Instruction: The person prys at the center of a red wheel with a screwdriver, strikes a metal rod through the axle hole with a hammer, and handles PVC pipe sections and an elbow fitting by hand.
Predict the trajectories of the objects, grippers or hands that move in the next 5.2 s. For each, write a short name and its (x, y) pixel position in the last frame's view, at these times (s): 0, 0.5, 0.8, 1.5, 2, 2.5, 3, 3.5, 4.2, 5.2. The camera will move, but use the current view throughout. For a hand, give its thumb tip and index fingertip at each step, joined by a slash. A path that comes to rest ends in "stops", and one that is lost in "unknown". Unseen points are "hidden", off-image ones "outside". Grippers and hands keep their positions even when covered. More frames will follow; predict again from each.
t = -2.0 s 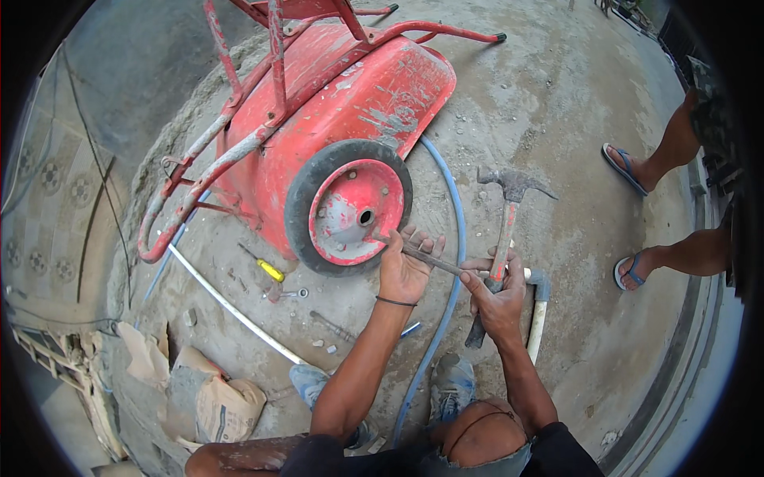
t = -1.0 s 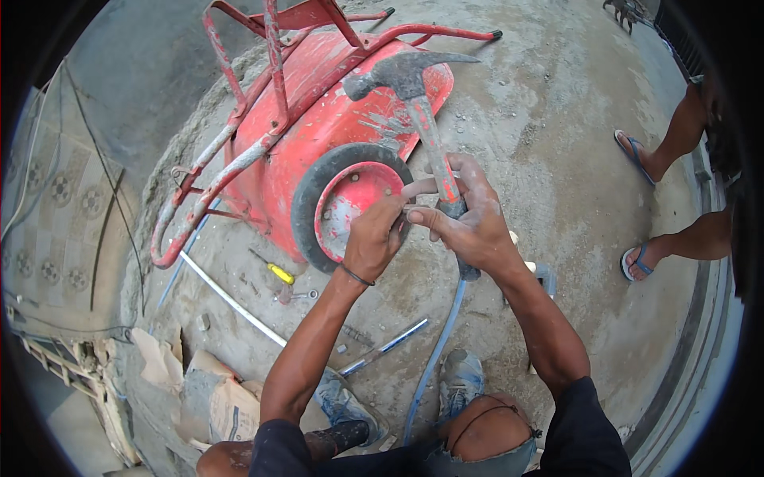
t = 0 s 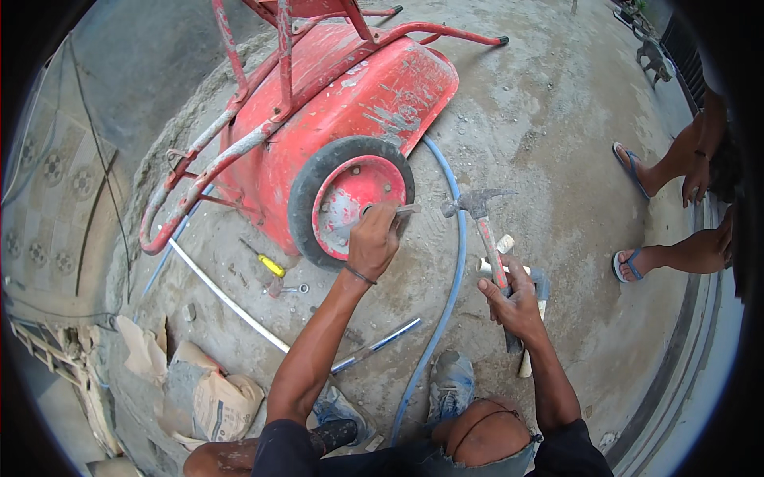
claw hammer with red and black handle: (492, 254) (495, 260) (484, 240) (468, 86) (490, 27) (462, 82) (475, 24) (504, 26) (484, 74) (476, 36)
rusty metal rod (chisel): (380, 217) (362, 171) (370, 169) (367, 168) (365, 175) (357, 170) (357, 174) (355, 171) (354, 175) (348, 180)
left hand: (397, 225)/(402, 205) (369, 163)/(366, 166) (379, 160)/(371, 160) (376, 160)/(369, 161) (373, 167)/(369, 165) (364, 164)/(362, 164) (364, 169)/(360, 168) (366, 169)/(364, 168) (360, 169)/(359, 168) (353, 174)/(353, 174)
right hand: (480, 282)/(489, 260) (482, 288)/(491, 267) (475, 267)/(482, 245) (467, 114)/(469, 85) (465, 30)/(467, 3) (457, 100)/(453, 60) (459, 17)/outside (487, 30)/outside (463, 88)/(462, 47) (451, 32)/outside

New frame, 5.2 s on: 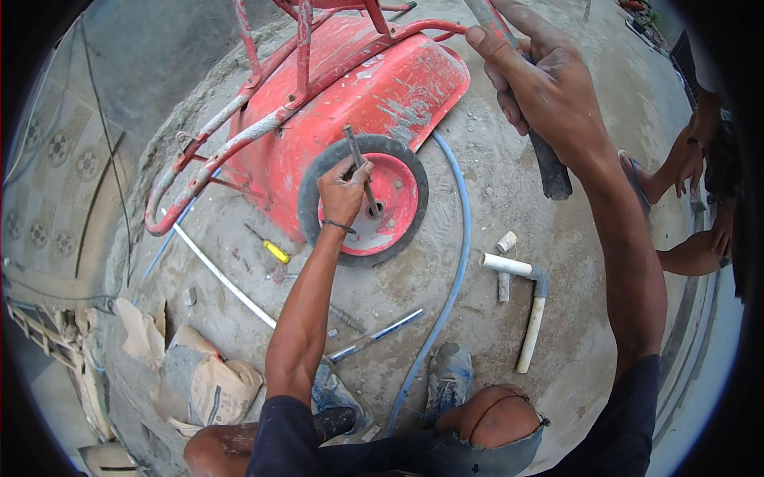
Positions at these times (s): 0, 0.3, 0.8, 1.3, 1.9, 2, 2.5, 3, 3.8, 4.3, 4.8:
claw hammer with red and black handle: (504, 42) (511, 73) (501, 67) (492, 64) (484, 320) (479, 329) (474, 330) (474, 327) (477, 330) (486, 338) (488, 338)
rusty metal rod (chisel): (362, 169) (361, 164) (366, 169) (367, 174) (288, 158) (310, 155) (326, 154) (313, 155) (352, 250) (377, 379) (368, 376)
red wheel with black tire: (366, 202) (366, 202) (366, 202) (366, 202) (368, 192) (368, 190) (368, 182) (366, 190) (389, 225) (403, 310) (403, 315)
left hand: (367, 163)/(366, 163) (366, 155)/(367, 156) (373, 166)/(372, 164) (374, 170)/(373, 168) (319, 158)/(301, 161) (342, 171)/(318, 159) (341, 176)/(323, 149) (335, 183)/(316, 159) (369, 261)/(352, 220) (382, 374)/(396, 351) (385, 370)/(392, 356)
right hand: (478, 34)/outside (492, 79)/(493, 44) (480, 68)/(475, 28) (472, 79)/(462, 24) (485, 335)/(484, 309) (479, 349)/(482, 325) (479, 351)/(480, 326) (477, 347)/(477, 321) (478, 268)/(454, 279) (486, 344)/(492, 334) (492, 348)/(496, 334)

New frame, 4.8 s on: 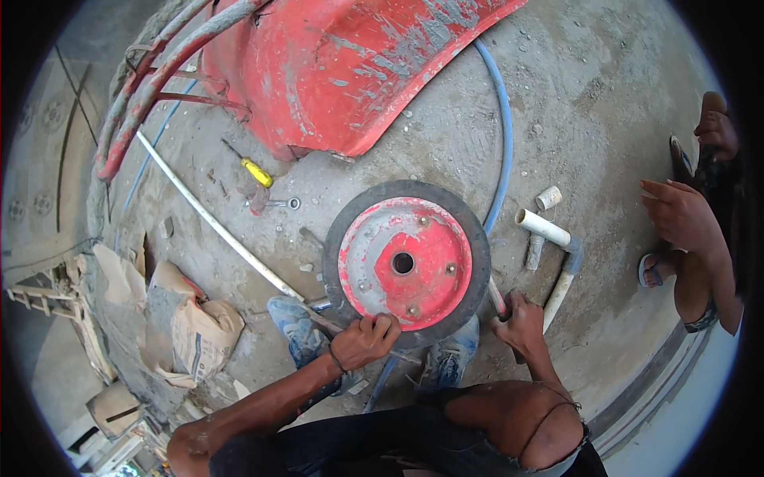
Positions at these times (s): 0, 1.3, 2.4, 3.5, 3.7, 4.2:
claw hammer with red and black handle: (499, 303) (528, 311) (518, 329) (524, 366) (520, 368) (518, 367)
rusty metal rod (chisel): (358, 336) (363, 343) (377, 344) (355, 289) (366, 282) (352, 281)
red wheel with black tire: (406, 264) (400, 270) (383, 264) (375, 274) stops
left hand: (379, 330)/(388, 315) (377, 340)/(386, 323) (389, 334)/(389, 325) (362, 288)/(361, 282) (374, 281)/(371, 277) (366, 282)/(364, 277)
right hand: (501, 315)/(509, 300) (517, 335)/(524, 335) (510, 328)/(511, 327) (515, 370)/(521, 358) (509, 373)/(516, 361) (508, 372)/(514, 359)

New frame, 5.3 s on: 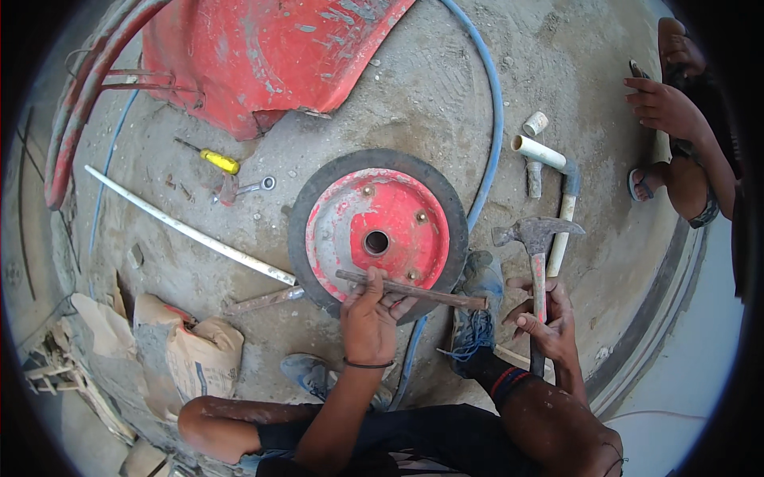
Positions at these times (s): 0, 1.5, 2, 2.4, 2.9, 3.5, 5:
claw hammer with red and black handle: (538, 292) (395, 250) (397, 250) (392, 263) (392, 266) (534, 322) (584, 284)
rusty metal rod (chisel): (411, 290) (386, 252) (386, 253) (387, 252) (389, 249) (391, 246) (215, 286)
left hand: (365, 274)/(382, 275) (386, 260)/(391, 243) (382, 256)/(392, 241) (388, 266)/(394, 258) (395, 260)/(378, 243) (386, 252)/(387, 236) (188, 286)/(188, 275)
right hand: (517, 314)/(535, 288) (409, 271)/(409, 238) (413, 273)/(415, 240) (418, 275)/(405, 247) (419, 272)/(401, 251) (510, 323)/(511, 305) (582, 296)/(561, 302)

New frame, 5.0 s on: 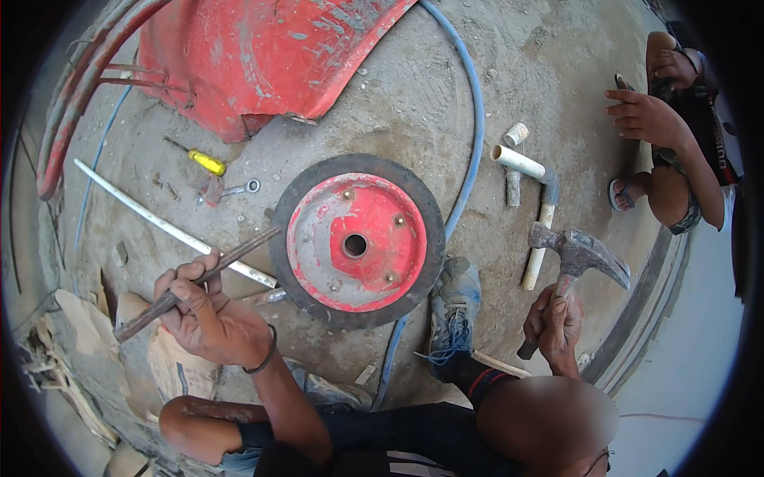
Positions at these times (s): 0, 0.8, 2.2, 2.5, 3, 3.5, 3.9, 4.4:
claw hammer with red and black handle: (562, 287) (501, 294) (490, 325) (490, 325) (490, 325) (490, 325) (486, 292) (500, 295)
rusty metal rod (chisel): (201, 281) (354, 328) (154, 84) (163, 70) (166, 68) (212, 128) (271, 197) (358, 286)
red wheel with black tire: (356, 242) (352, 230) (257, 115) (264, 113) (267, 115) (303, 115) (328, 96) (377, 205)
left hand: (174, 280)/(174, 270) (374, 318)/(377, 298) (187, 77)/(186, 78) (195, 69)/(193, 69) (204, 68)/(201, 69) (310, 9)/outside outside (395, 292)/(381, 236)
right hand: (561, 300)/(540, 306) (495, 281)/(491, 296) (328, 191)/(316, 170) (303, 141)/(284, 135) (306, 139)/(289, 135) (440, 213)/(436, 202) (495, 295)/(503, 291) (498, 301)/(501, 300)

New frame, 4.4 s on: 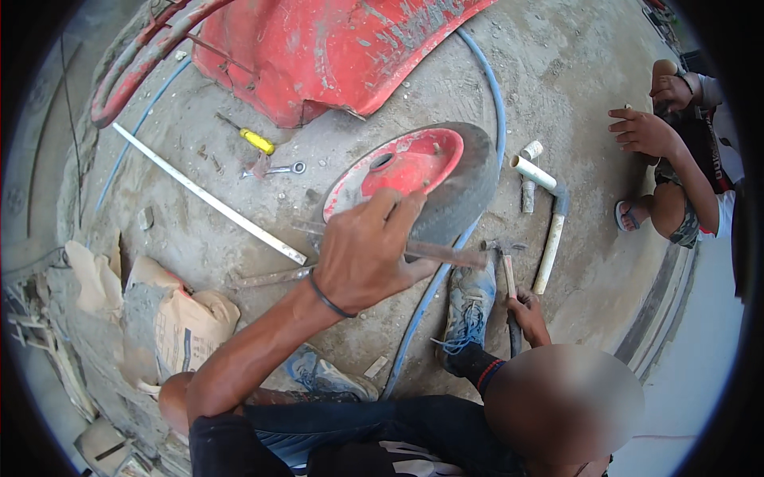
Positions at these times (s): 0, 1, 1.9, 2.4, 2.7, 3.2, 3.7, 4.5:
claw hammer with red and black handle: (511, 292) (531, 286) (522, 270) (526, 274) (525, 271) (511, 277) (513, 219) (526, 245)
rusty metal rod (chisel): (394, 244) (366, 325) (355, 234) (367, 235) (364, 225) (385, 255) (328, 173) (359, 230)
red wheel with black tire: (412, 185) (380, 236) (383, 224) stops
left hand: (425, 255)/(419, 199) (386, 326)/(396, 303) (379, 227)/(379, 223) (388, 229)/(388, 226) (386, 223)/(385, 223) (395, 249)/(396, 236) (337, 165)/(342, 164) (379, 227)/(381, 222)
right hand: (508, 303)/(510, 302) (524, 312)/(530, 308) (517, 301)/(524, 295) (521, 303)/(527, 298) (520, 301)/(525, 294) (507, 307)/(514, 293) (506, 254)/(511, 252) (518, 280)/(523, 279)

